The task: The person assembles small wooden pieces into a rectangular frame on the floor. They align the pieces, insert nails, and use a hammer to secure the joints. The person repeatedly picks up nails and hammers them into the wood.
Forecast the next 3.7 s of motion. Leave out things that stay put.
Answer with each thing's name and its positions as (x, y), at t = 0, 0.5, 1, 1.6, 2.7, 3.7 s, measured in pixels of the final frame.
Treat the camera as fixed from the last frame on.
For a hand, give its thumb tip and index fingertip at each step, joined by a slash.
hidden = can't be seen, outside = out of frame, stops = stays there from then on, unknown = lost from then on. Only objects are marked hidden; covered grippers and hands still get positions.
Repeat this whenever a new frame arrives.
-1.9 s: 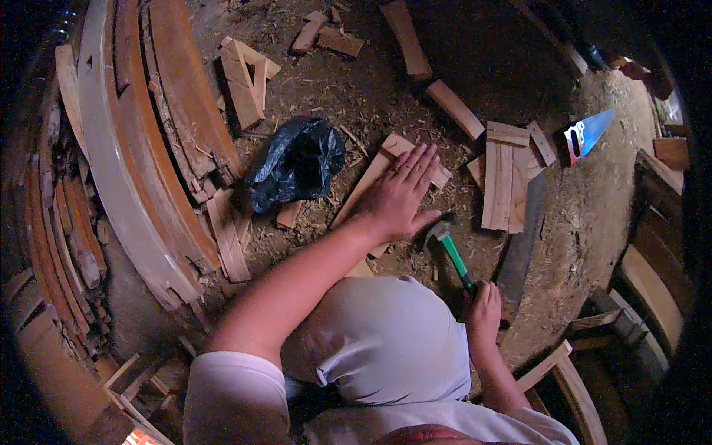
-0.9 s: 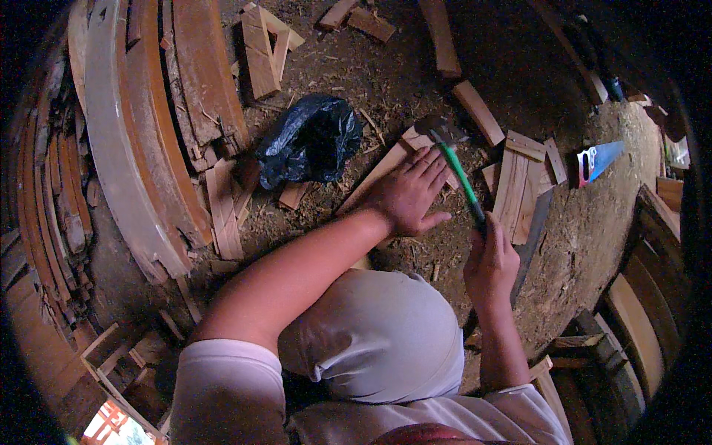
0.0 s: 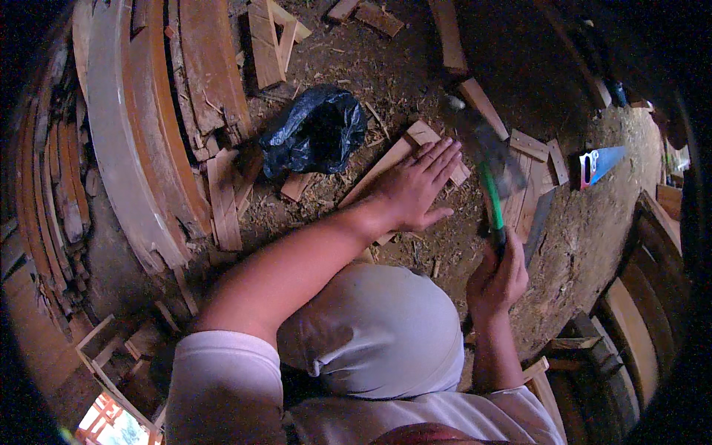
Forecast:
green-handled claw hammer: (492, 194) (459, 182) (490, 194) (508, 199) (489, 207) (499, 213)
right hand: (485, 239)/(501, 219) (477, 236)/(487, 214) (482, 239)/(493, 223) (483, 239)/(487, 225) (469, 247)/(480, 226) (465, 249)/(476, 234)

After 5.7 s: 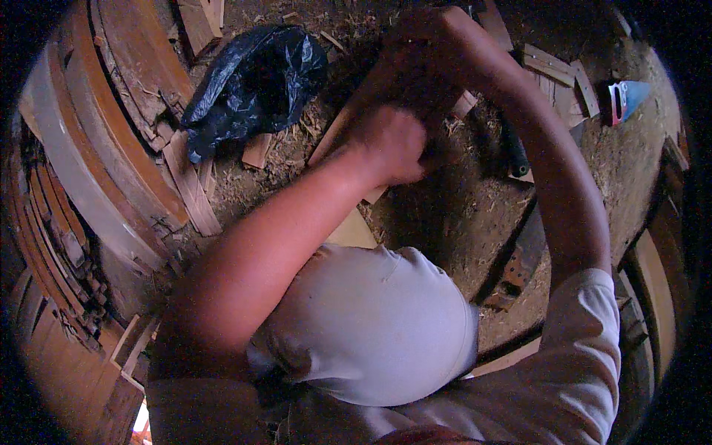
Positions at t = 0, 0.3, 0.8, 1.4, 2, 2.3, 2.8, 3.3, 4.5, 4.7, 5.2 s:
green-handled claw hammer: (513, 147) (513, 147) (492, 80) (521, 68) (509, 82) (509, 82) (509, 82) (509, 82) (508, 116) (485, 112) (526, 128)
left hand: (419, 169)/(399, 148) (447, 125)/(457, 77) (435, 134)/(459, 81) (450, 139)/(465, 94) (430, 135)/(453, 94) (427, 133)/(445, 92) (425, 129)/(446, 88) (418, 132)/(441, 91) (446, 133)/(464, 88) (446, 131)/(460, 94) (444, 128)/(463, 87)
right hand: (421, 51)/(410, 41) (440, 56)/(431, 26) (512, 165)/(528, 145) (535, 135)/(549, 115) (468, 126)/(470, 78) (461, 132)/(464, 80) (463, 126)/(466, 80) (459, 128)/(465, 85) (520, 185)/(526, 153) (506, 182)/(510, 151) (507, 194)/(515, 173)

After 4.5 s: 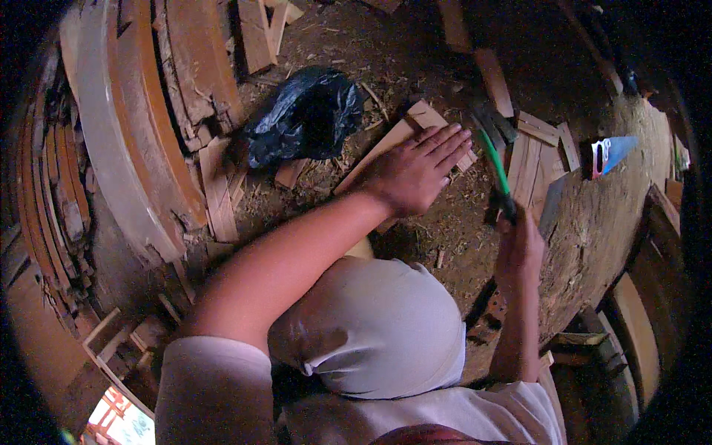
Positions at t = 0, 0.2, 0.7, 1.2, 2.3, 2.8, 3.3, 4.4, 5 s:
green-handled claw hammer: (497, 169) (479, 165) (511, 179) (475, 168) (475, 173) (522, 210) (466, 167) (480, 130) (484, 139)
left hand: (445, 181)/(464, 144) (446, 180)/(461, 149) (444, 177)/(463, 144) (446, 171)/(464, 141) (444, 175)/(462, 145) (447, 173)/(465, 140) (444, 181)/(467, 148) (417, 198)/(382, 117) (397, 193)/(385, 127)
right hand: (503, 227)/(510, 200) (492, 224)/(497, 198) (491, 232)/(499, 215) (481, 226)/(486, 202) (474, 218)/(482, 206) (477, 236)/(488, 221) (468, 227)/(476, 207) (488, 182)/(504, 147) (454, 169)/(464, 132)

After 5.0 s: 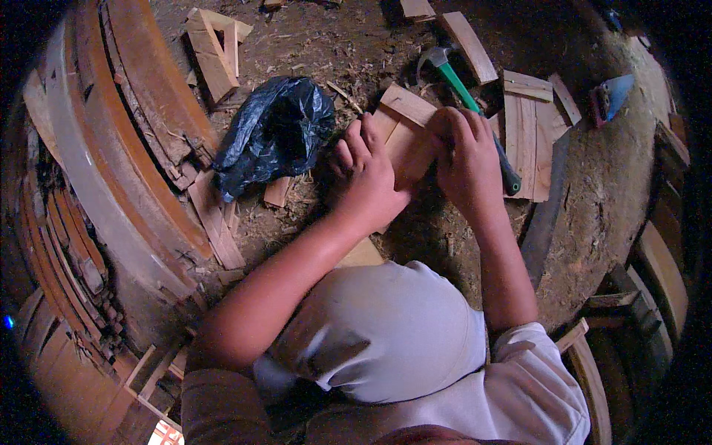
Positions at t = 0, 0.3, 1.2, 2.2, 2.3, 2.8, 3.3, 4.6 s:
green-handled claw hammer: (472, 108) (472, 108) (472, 108) (472, 108) (472, 108) (472, 92) (471, 136) (496, 139)
small wooden panel with crosspiece: (400, 145) (399, 144) (387, 151) (388, 151) (386, 156) (410, 140) (416, 135) hidden
left hand: (393, 186)/(364, 121) (390, 187)/(365, 119) (382, 194)/(352, 120) (387, 197)/(353, 120) (393, 194)/(354, 120) (418, 179)/(368, 114) (426, 173)/(374, 108) unknown
right hand: (448, 149)/(450, 107) (450, 145)/(449, 109) (448, 166)/(459, 131) (444, 169)/(462, 134) (453, 168)/(469, 139) (504, 142)/(506, 123) (490, 202)/(494, 171) (492, 197)/(496, 175)

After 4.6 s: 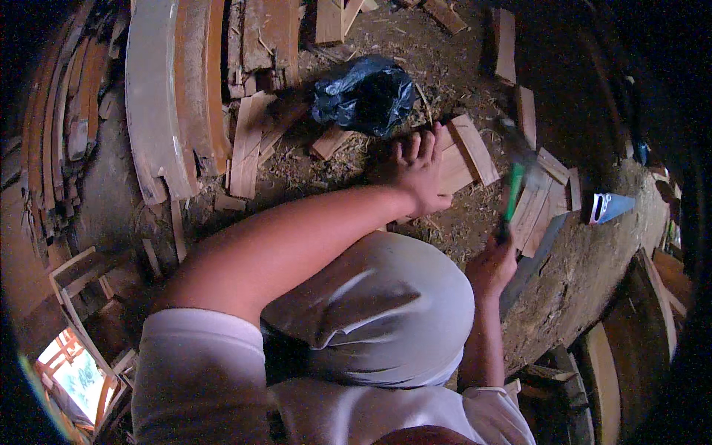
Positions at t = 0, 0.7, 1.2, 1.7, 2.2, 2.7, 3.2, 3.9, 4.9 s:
green-handled claw hammer: (514, 191) (532, 200) (486, 173) (560, 225) (493, 171) (560, 181) (669, 310) hidden (486, 281)
small wooden panel with crosspiece: hidden (456, 162) (455, 163) (456, 162) (460, 162) (456, 162) (464, 160) (437, 154) (437, 154)
right hand: (492, 235)/(502, 219) (498, 234)/(501, 220) (479, 226)/(491, 217) (498, 248)/(512, 233) (485, 234)/(494, 218) (515, 232)/(521, 225) (582, 286)/(591, 278) (498, 251)/(499, 241) (366, 70)/(366, 74)

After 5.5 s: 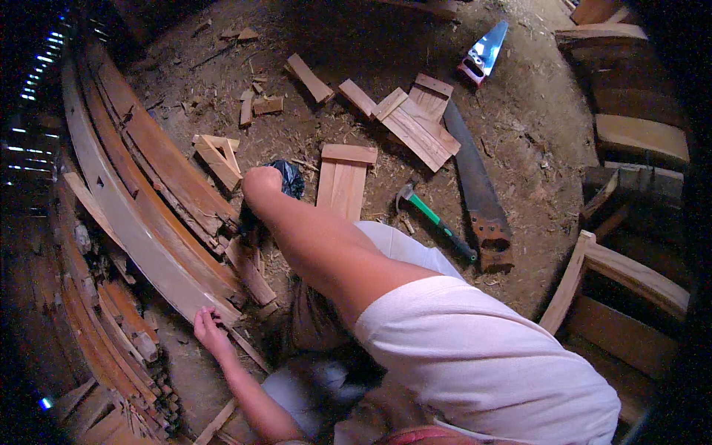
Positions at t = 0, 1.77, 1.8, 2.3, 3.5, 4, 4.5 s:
left hand: (201, 309)/(212, 310) (359, 193)/(359, 188) (361, 195)/(361, 190) (358, 201)/(360, 191) (358, 200)/(361, 193) (356, 202)/(359, 195) (345, 187)/(344, 182)
right hand: (252, 187)/(253, 187) (388, 174)/(383, 145) (388, 174)/(383, 144) (383, 175)/(379, 151) (382, 174)/(380, 150) (380, 173)/(376, 151) (386, 184)/(367, 146)

